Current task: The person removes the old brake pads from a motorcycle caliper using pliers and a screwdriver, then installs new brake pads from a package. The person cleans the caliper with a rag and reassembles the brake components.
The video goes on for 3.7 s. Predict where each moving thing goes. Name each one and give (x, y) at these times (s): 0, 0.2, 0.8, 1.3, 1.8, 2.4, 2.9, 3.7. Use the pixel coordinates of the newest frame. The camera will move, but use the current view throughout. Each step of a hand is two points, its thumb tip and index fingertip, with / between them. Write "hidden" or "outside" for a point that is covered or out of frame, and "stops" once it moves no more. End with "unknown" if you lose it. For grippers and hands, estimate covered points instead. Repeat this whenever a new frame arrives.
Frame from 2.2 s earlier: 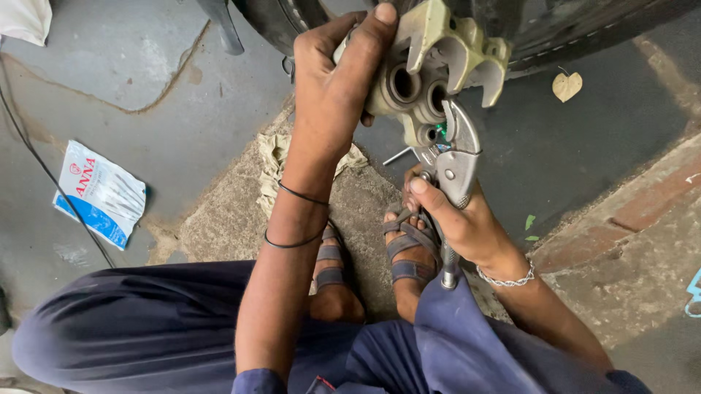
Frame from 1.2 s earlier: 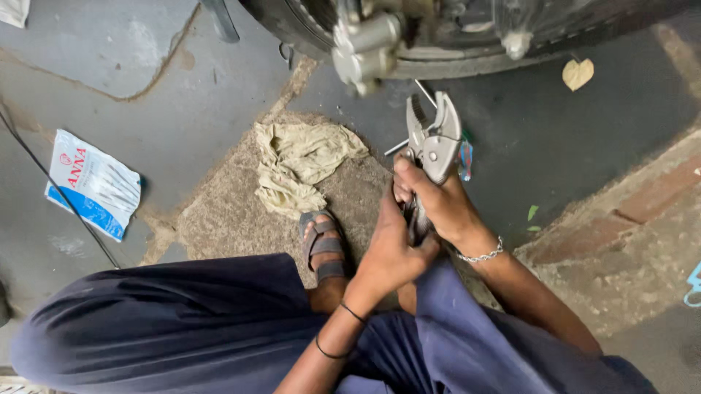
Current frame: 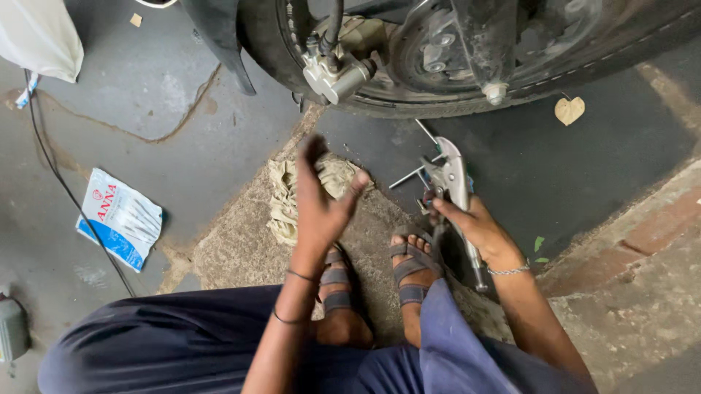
metal brake caliper: (342, 66) (342, 66) (362, 129) (357, 125) (366, 133) (376, 124) (367, 51) hidden
silver locking pliers: (456, 197) (508, 207) (530, 178) stops
small blue and red plastic packet: (454, 192) (454, 192) (454, 192) (491, 164) (523, 124) stops
caliper bracket with two slide pins: hidden (439, 212) (439, 212) (439, 212) (435, 210) (429, 222) (263, 296) (56, 197)
left hand: (370, 179)/(313, 137) (385, 98)/(307, 15) (314, 87)/(372, 88) (311, 83)/(364, 83) (295, 82)/(366, 75) (316, 69)/(387, 71) (394, 51)/(342, 6) (242, 141)/(278, 114)
right hand: (437, 201)/(431, 193) (488, 203)/(486, 200) (507, 181)/(530, 169) (515, 162)/(522, 159) (446, 195)/(448, 182) (459, 190)/(459, 181) (455, 182)/(459, 160) (291, 107)/(285, 86)

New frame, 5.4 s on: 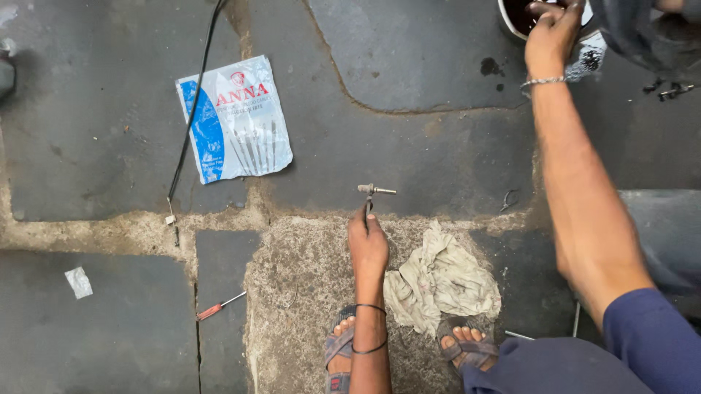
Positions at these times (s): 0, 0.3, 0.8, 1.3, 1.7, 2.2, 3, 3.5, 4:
caliper bracket with two slide pins: (370, 197) (379, 155) (393, 138) (390, 138) (392, 156) (384, 158) (369, 191) (369, 188) (373, 194)
left hand: (369, 213)/(363, 201) (374, 177)/(368, 165) (385, 169)/(380, 150) (381, 168)/(375, 141) (382, 173)/(387, 144) (372, 174)/(375, 145) (371, 204)/(386, 177) (369, 197)/(383, 170) (371, 204)/(389, 178)
right hand: outside (495, 77)/(488, 47) (452, 146)/(425, 125) (450, 151)/(440, 120) (469, 180)/(443, 147) (448, 217)/(433, 179) (444, 264)/(432, 253) (432, 257)/(423, 249) (450, 285)/(442, 255)

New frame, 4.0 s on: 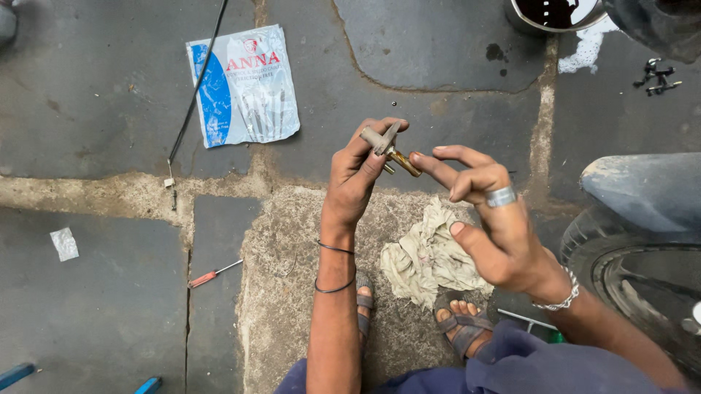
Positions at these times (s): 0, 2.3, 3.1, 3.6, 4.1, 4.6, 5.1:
caliper bracket with two slide pins: (386, 143) (340, 141) (351, 119) (365, 129) (358, 147) (364, 145) (377, 139)
left hand: (384, 150)/(402, 130) (348, 144)/(350, 133) (358, 126)/(361, 118) (371, 136)/(367, 117) (363, 142)/(363, 113) (365, 146)/(365, 118) (385, 143)/(385, 124)
right hand: (460, 226)/(456, 192) (520, 37)/(536, 1) (442, 142)/(418, 133) (443, 161)/(424, 147) (464, 170)/(458, 126) (439, 168)/(423, 148) (417, 266)/(409, 238)

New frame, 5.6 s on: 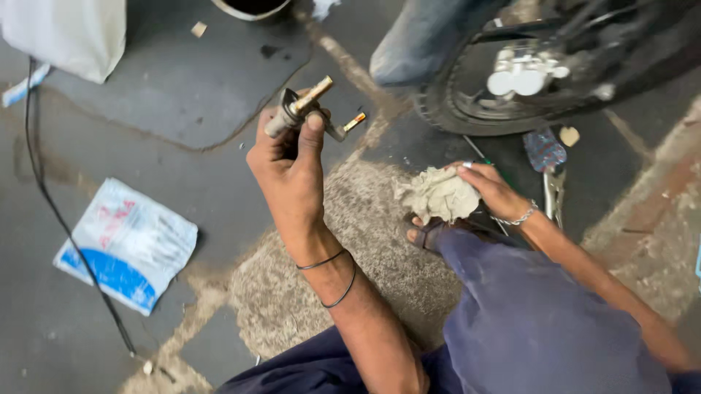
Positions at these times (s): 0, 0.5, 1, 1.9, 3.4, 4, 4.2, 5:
metal brake caliper: (521, 72) (521, 72) (521, 72) (521, 72) (521, 72) (515, 80) (522, 110) (534, 114)
caliper bracket with two slide pins: (307, 109) (524, 86) (617, 110) (585, 158) (586, 179) (564, 191) (615, 188) (618, 167)
dirty cream rag: (440, 194) (561, 254) (645, 239) (675, 175) stops
left hand: (320, 114)/(312, 105) (528, 102)/(519, 88) (623, 122)/(614, 110) (582, 152)/(587, 158) (571, 146)/(554, 146) (539, 102)/(500, 65) (522, 104)/(517, 87) (511, 98)/(531, 96)
right hand: (462, 173)/(446, 178) (576, 240)/(570, 228) (663, 224)/(636, 200) (620, 176)/(626, 155) (579, 200)/(574, 166) (584, 196)/(557, 175) (618, 200)/(602, 170) (600, 185)/(627, 154)

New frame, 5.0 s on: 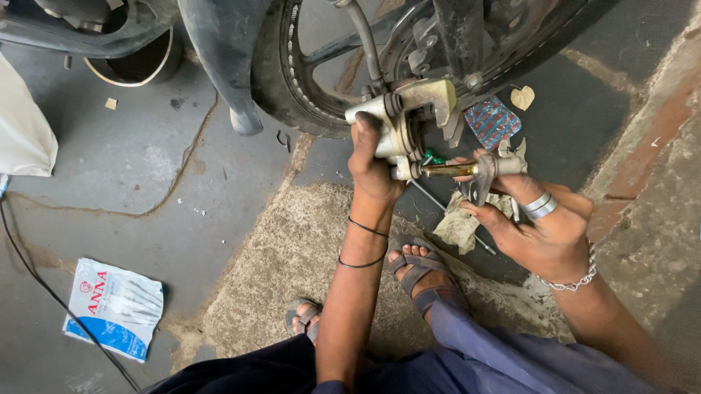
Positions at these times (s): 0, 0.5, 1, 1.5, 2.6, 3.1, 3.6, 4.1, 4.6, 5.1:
caliper bracket with two slide pins: (482, 175) (469, 134) (447, 117) (439, 109) (438, 105) (439, 104) (439, 104) (435, 103) (433, 107) (429, 105)
left hand: (360, 116)/(398, 99) (367, 119)/(378, 99) (369, 124)/(397, 88) (369, 122)/(393, 89) (375, 117)/(399, 99) (375, 115)/(398, 100) (375, 115)/(397, 96) (370, 110)/(396, 99) (368, 110)/(390, 97) (370, 117)/(400, 101)
right hand: (467, 200)/(488, 158) (457, 167)/(473, 121) (442, 154)/(462, 110) (441, 138)/(445, 98) (444, 133)/(443, 92) (446, 131)/(444, 89) (447, 132)/(443, 92) (442, 133)/(440, 92) (436, 136)/(436, 93) (433, 137)/(432, 93)

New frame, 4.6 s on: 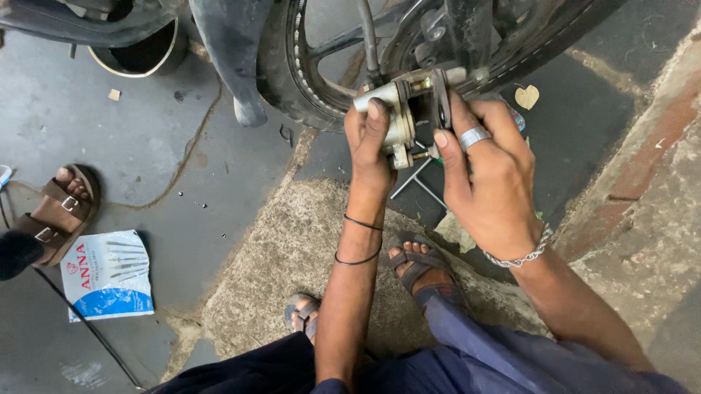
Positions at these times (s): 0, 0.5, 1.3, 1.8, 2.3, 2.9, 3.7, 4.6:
metal brake caliper: (399, 113) (399, 112) (399, 101) (382, 126) (359, 125) (351, 115) (339, 113) (336, 119)
caliper bracket with two slide pins: (441, 101) (437, 99) (411, 102) (404, 132) (387, 142) (381, 135) (367, 133) (328, 116)
dirty cream rag: (453, 230) (453, 230) (453, 230) (453, 230) (453, 230) (453, 230) (453, 230) (472, 212)
left hand: (374, 104)/(396, 91) (377, 109)/(407, 96) (381, 96)/(392, 92) (351, 91)/(400, 96) (406, 181)/(321, 131) (379, 162)/(312, 143) (360, 176)/(280, 149) (305, 169)/(281, 138)
right hand: (443, 130)/(445, 86) (440, 131)/(441, 86) (416, 147)/(416, 101) (420, 113)/(376, 77) (404, 52)/(331, 71) (465, 26)/(352, 65) (488, 21)/(355, 49) (448, 200)/(462, 173)

